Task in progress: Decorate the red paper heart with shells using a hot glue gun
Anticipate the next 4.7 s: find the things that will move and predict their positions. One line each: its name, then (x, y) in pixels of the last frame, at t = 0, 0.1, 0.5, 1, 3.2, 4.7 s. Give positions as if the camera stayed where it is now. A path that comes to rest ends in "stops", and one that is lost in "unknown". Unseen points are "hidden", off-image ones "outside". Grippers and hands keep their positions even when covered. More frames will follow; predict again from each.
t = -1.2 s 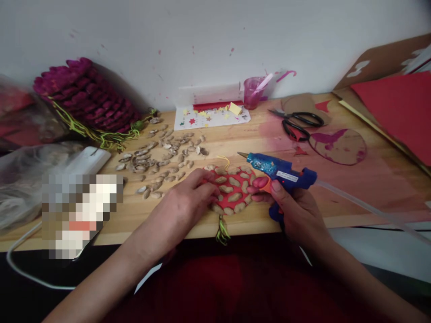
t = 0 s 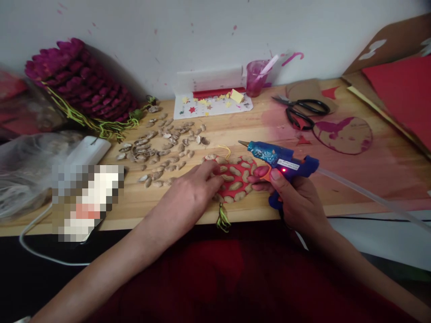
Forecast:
blue hot glue gun: (281, 162) (282, 162) (282, 163) (281, 162) hidden (293, 161)

